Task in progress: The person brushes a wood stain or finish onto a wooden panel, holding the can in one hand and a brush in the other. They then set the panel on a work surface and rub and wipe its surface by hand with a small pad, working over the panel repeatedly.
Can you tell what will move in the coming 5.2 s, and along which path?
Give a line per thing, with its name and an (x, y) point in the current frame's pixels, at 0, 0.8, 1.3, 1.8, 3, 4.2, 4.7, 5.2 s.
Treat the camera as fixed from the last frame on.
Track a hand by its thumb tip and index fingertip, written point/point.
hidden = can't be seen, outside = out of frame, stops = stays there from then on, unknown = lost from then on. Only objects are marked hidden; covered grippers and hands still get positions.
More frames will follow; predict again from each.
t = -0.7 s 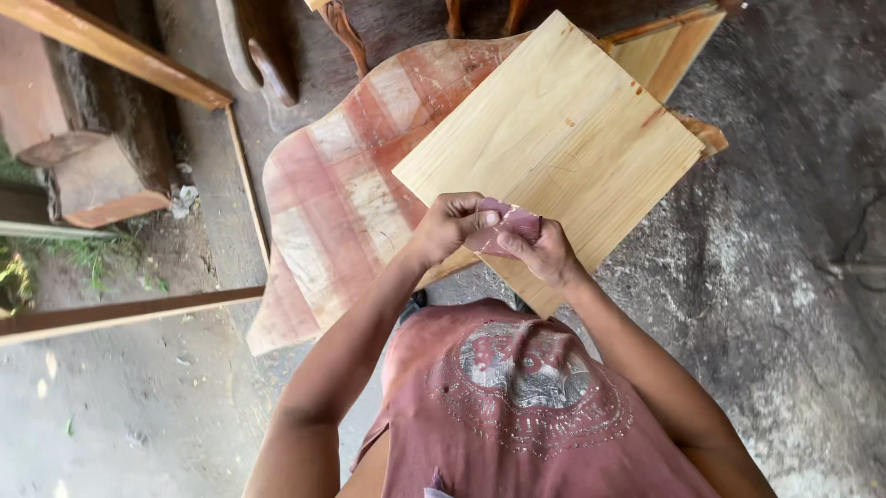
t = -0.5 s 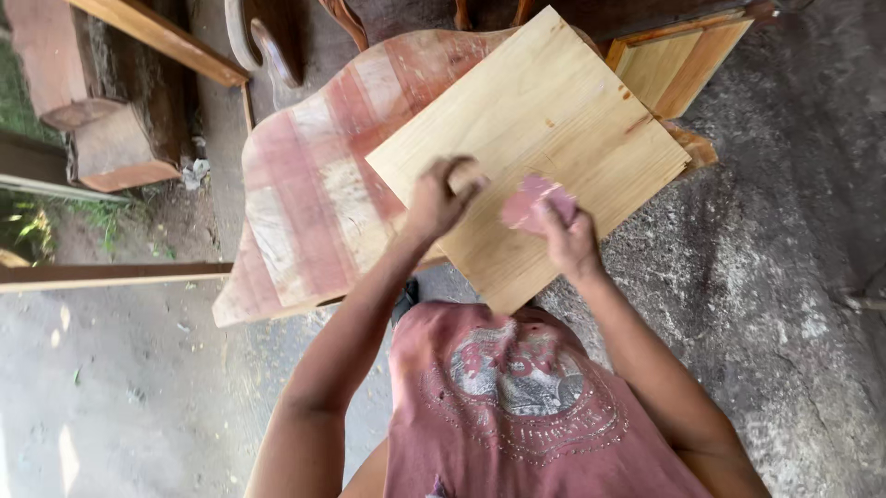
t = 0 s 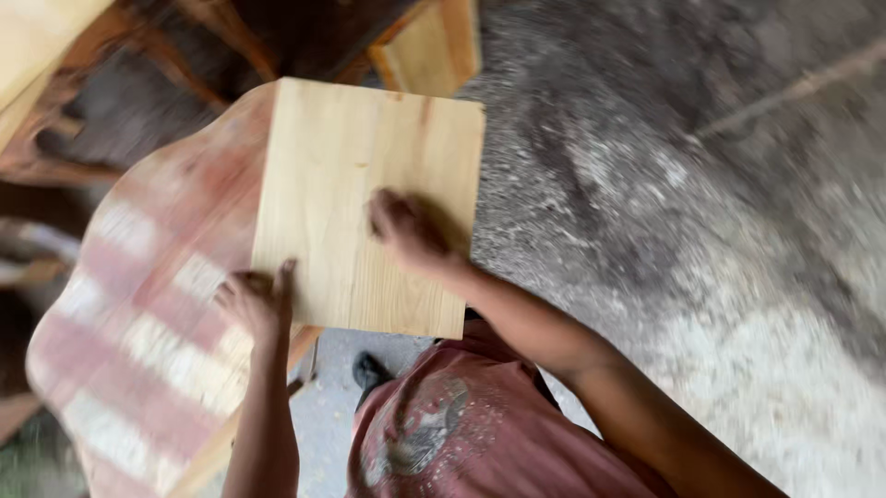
light wooden panel: (371, 208) (381, 198) (375, 193) (371, 197) (391, 186) (381, 192) stops
left hand: (288, 256)/(248, 273) (268, 239)/(263, 249) (261, 242)/(258, 258) (253, 248)/(251, 264) (261, 260)/(265, 268) stops
right hand: (379, 222)/(376, 210) (342, 292)/(337, 268) (353, 275)/(341, 260) (332, 279)/(318, 267) (336, 230)/(323, 214) (335, 148)/(338, 134) (320, 120)/(314, 102) (291, 170)/(281, 151)

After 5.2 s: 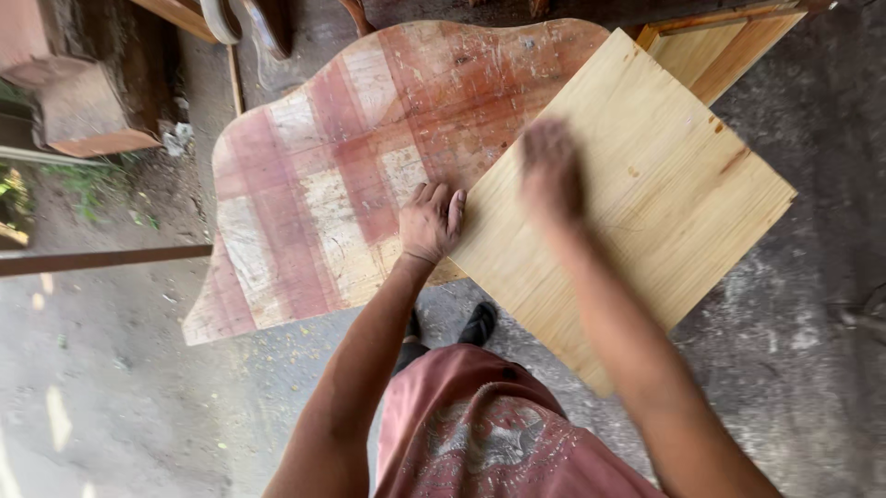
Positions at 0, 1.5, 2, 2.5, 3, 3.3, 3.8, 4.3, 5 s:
right hand: (539, 127)/(543, 102) (600, 29)/outside (649, 71)/(666, 45) (533, 260)/(516, 239) (580, 239)/(562, 213) (564, 238)/(571, 209) (540, 258)/(522, 234) (570, 215)/(554, 197) (532, 193)/(515, 171)

